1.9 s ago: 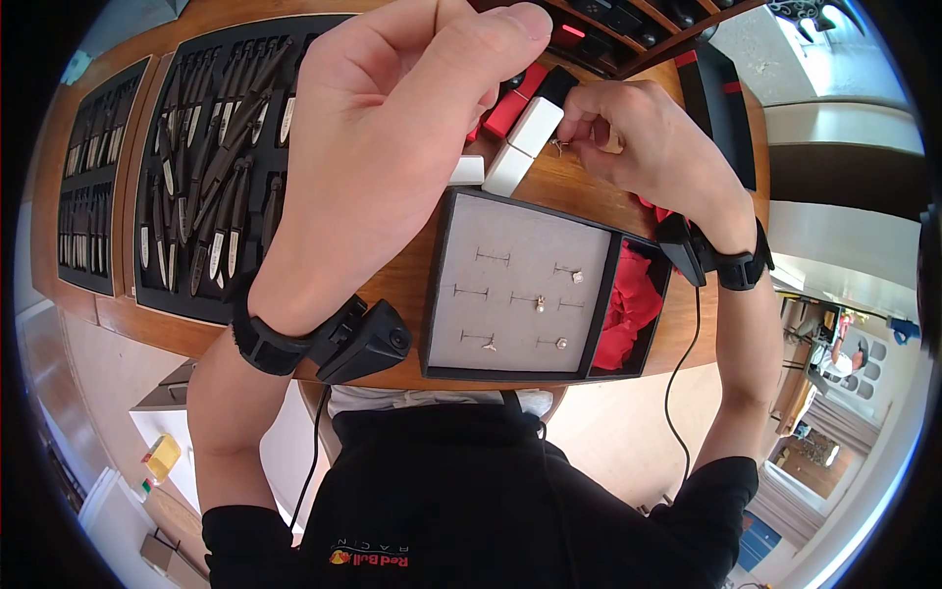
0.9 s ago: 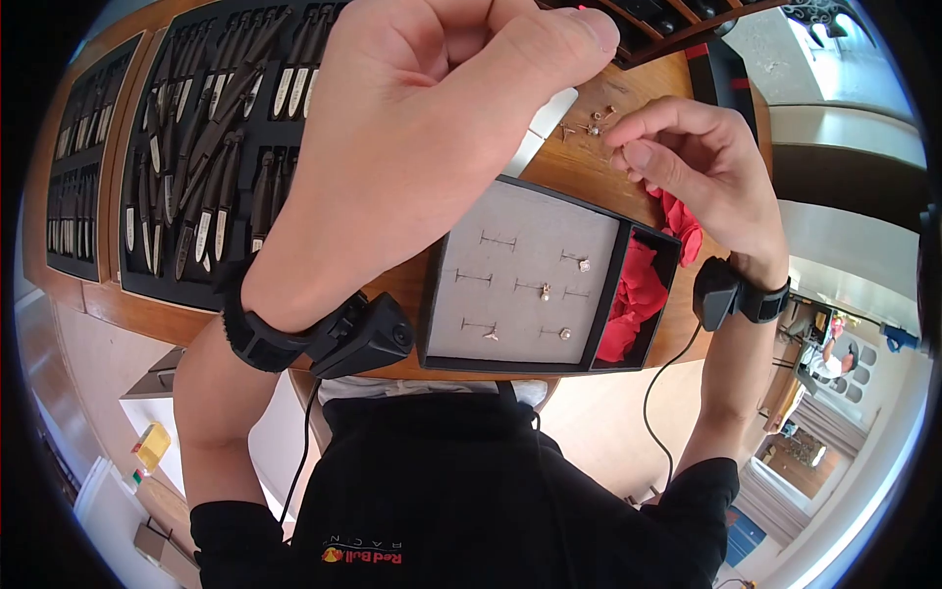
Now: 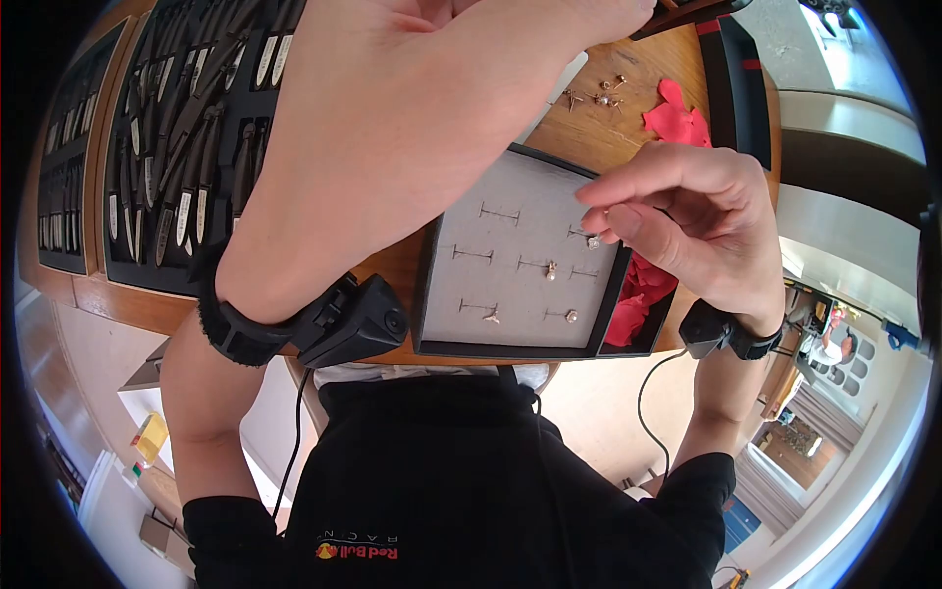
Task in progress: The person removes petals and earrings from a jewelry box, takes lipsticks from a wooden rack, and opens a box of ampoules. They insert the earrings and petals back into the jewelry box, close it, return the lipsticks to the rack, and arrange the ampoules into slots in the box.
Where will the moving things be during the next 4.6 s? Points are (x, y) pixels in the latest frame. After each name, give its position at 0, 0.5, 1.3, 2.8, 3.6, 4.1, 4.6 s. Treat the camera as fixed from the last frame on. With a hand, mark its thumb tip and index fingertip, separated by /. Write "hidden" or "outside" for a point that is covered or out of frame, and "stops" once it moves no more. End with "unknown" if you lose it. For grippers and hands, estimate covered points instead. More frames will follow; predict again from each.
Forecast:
gold star stud earring: (605, 215) (571, 256) (507, 240) (512, 218) (523, 215) stops
gold star stud earring: (573, 97) (573, 97) (573, 97) (573, 97) (573, 97) (581, 98) (604, 115)
left hand: outside/(563, 52) outside/(574, 52) outside/(563, 51) outside/(482, 27) outside/(466, 69) outside/(527, 68) (568, 3)/(484, 65)
right hand: (621, 214)/(597, 196) (575, 256)/(576, 236) (537, 231)/(533, 219) (551, 233)/(542, 215) (654, 91)/(651, 72) (594, 97)/(595, 81) (622, 119)/(624, 109)

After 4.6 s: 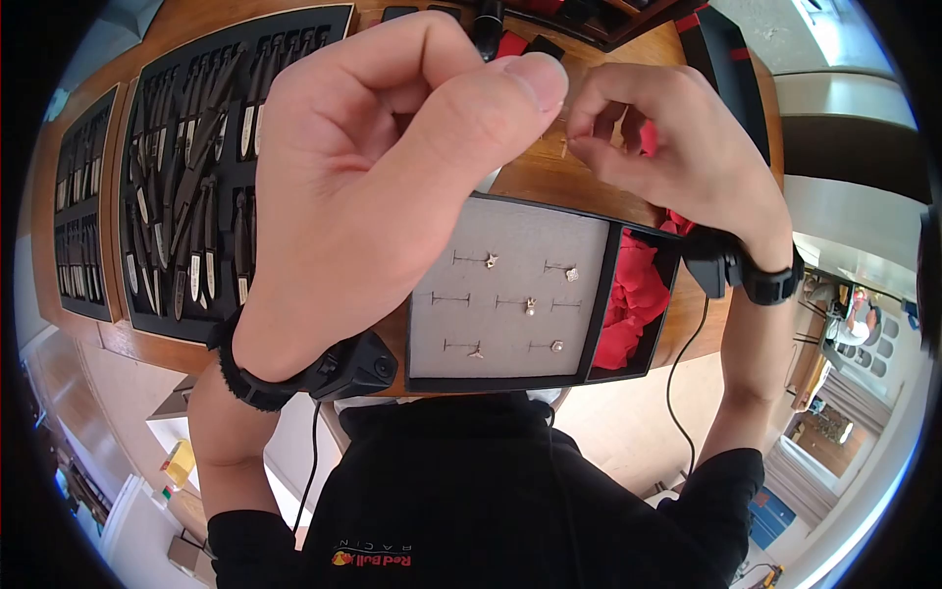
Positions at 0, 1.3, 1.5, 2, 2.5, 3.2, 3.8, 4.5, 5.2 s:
gold star stud earring: (565, 146) hidden hidden (609, 240) (605, 233) (584, 220) (440, 287) hidden hidden
left hand: (476, 58)/(404, 145) (592, 227)/(552, 220) (596, 245)/(561, 225) (599, 204)/(578, 201) (592, 201)/(573, 209) (584, 200)/(577, 195) (554, 122)/(552, 124) (517, 92)/(519, 96) (487, 85)/(491, 91)
right hand: (591, 143)/(592, 133) (569, 259)/(575, 211) (585, 249)/(601, 195) (617, 229)/(618, 180) (606, 223)/(611, 185) (629, 193)/(615, 180) (481, 274)/(466, 234) (497, 260)/(473, 223) (484, 266)/(474, 226)

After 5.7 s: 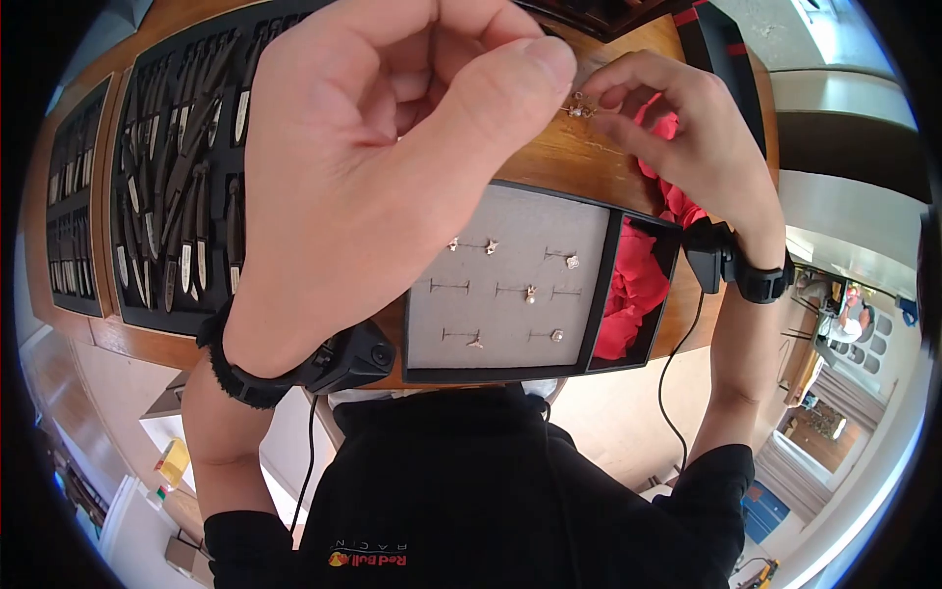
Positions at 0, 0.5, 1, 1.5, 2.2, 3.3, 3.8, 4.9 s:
round crystal stud earring: hidden hidden (608, 167) (613, 205) (613, 225) (508, 278) (435, 286) (430, 285)
left hand: (486, 65)/(492, 77) (492, 64)/(490, 84) (569, 147)/(560, 132) (569, 225)/(592, 179) unknown
right hand: (606, 111)/(593, 86) (551, 106)/(557, 93) (615, 178)/(626, 162) (611, 234)/(666, 171) (597, 263)/(659, 197) (607, 212)/(620, 150) (604, 217)/(611, 157) (609, 222)/(618, 158)

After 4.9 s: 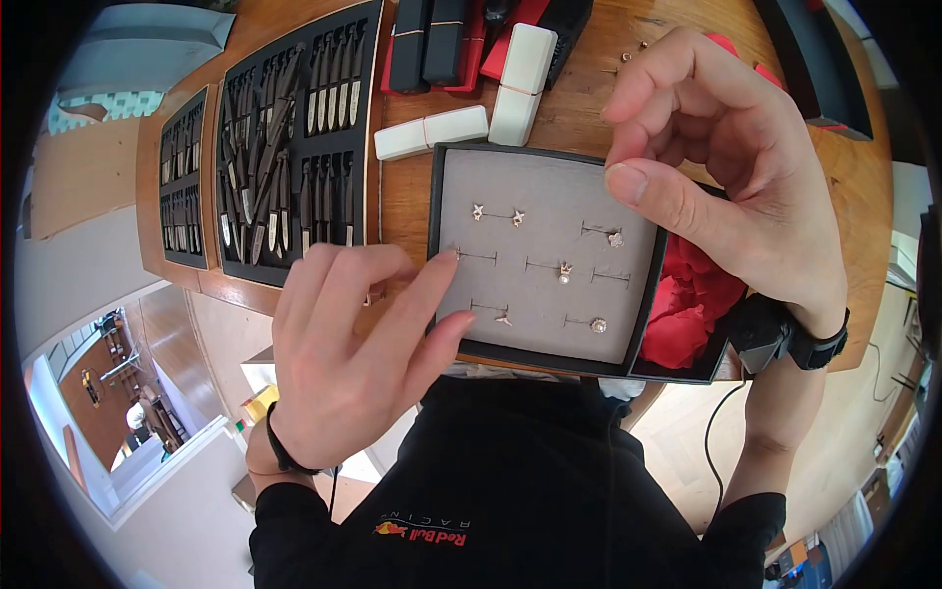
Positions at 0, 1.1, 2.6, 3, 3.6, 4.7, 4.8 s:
pearl earring with gold crown: (616, 69) (616, 69) (616, 69) (616, 69) (616, 69) (649, 106) (626, 111)
left hand: (438, 323)/(443, 262) (430, 301)/(445, 262) (438, 258)/(438, 242) (333, 164)/(317, 127) (343, 3)/(354, 69) (525, 149)/(522, 95) (535, 174)/(543, 102)

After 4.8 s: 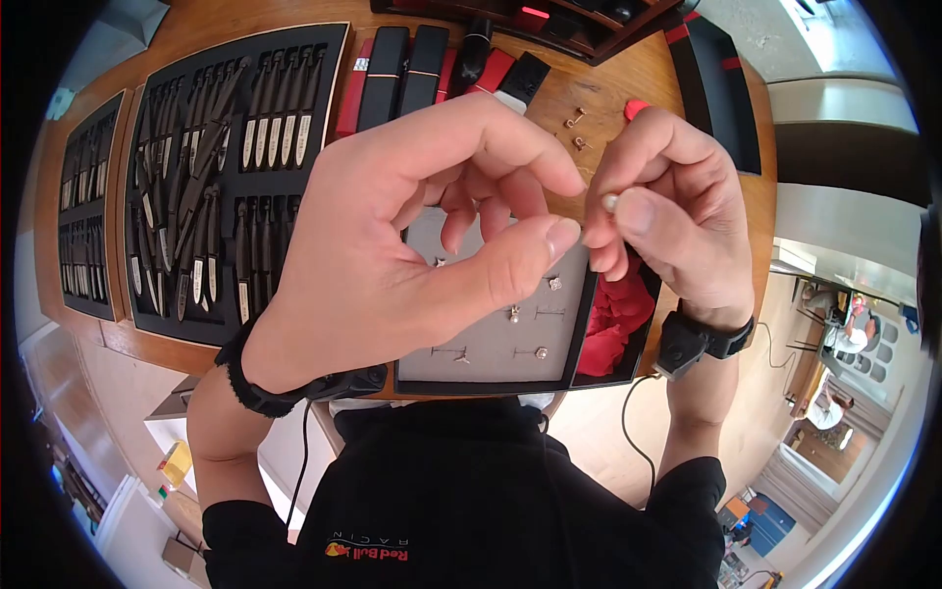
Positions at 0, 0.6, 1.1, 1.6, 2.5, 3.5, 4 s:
pearl earring with gold crown: (609, 202) (568, 244) (575, 238) (563, 245) (573, 274) (491, 312) hidden
left hand: (533, 245)/(549, 188) (533, 264)/(540, 235) (531, 270)/(539, 242) (525, 262)/(553, 235) (528, 281)/(547, 252) (450, 318)/(467, 305) (448, 328)/(475, 309)
right hand: (614, 193)/(606, 180) (581, 241)/(598, 204) (572, 261)/(598, 223) (576, 253)/(602, 217) (573, 268)/(597, 224) (617, 272)/(628, 244) (621, 271)/(632, 244)

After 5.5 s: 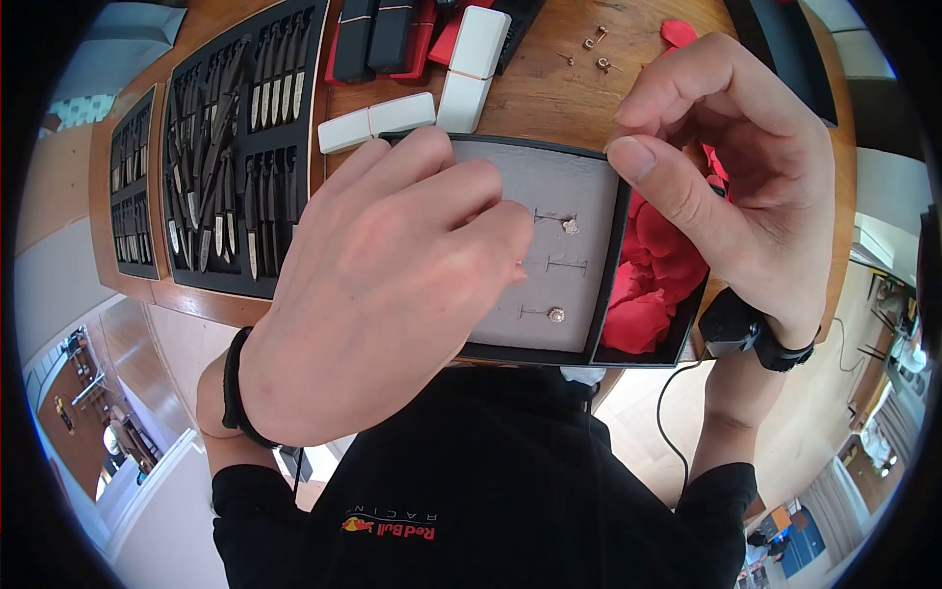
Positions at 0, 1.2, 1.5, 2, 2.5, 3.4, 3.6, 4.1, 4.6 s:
small gold fishtail stud earring: (603, 65) (603, 65) (603, 65) (615, 67) (566, 144) (571, 187) (541, 196) (406, 283) (426, 302)
left hand: (493, 272)/(483, 259) (267, 3)/(294, 75) (266, 7)/(298, 81) (506, 121)/(491, 90) (521, 159)/(536, 122) (523, 190)/(547, 165) (490, 209)/(497, 184) (378, 292)/(387, 277) (393, 319)/(403, 303)
right hand: (616, 157)/(639, 122) (677, 58)/(674, 38) (624, 71)/(613, 49) (617, 69)/(621, 71) (569, 134)/(575, 135) (575, 198)/(575, 188) (601, 159)/(599, 166) (588, 192)/(607, 166) (579, 208)/(586, 172)

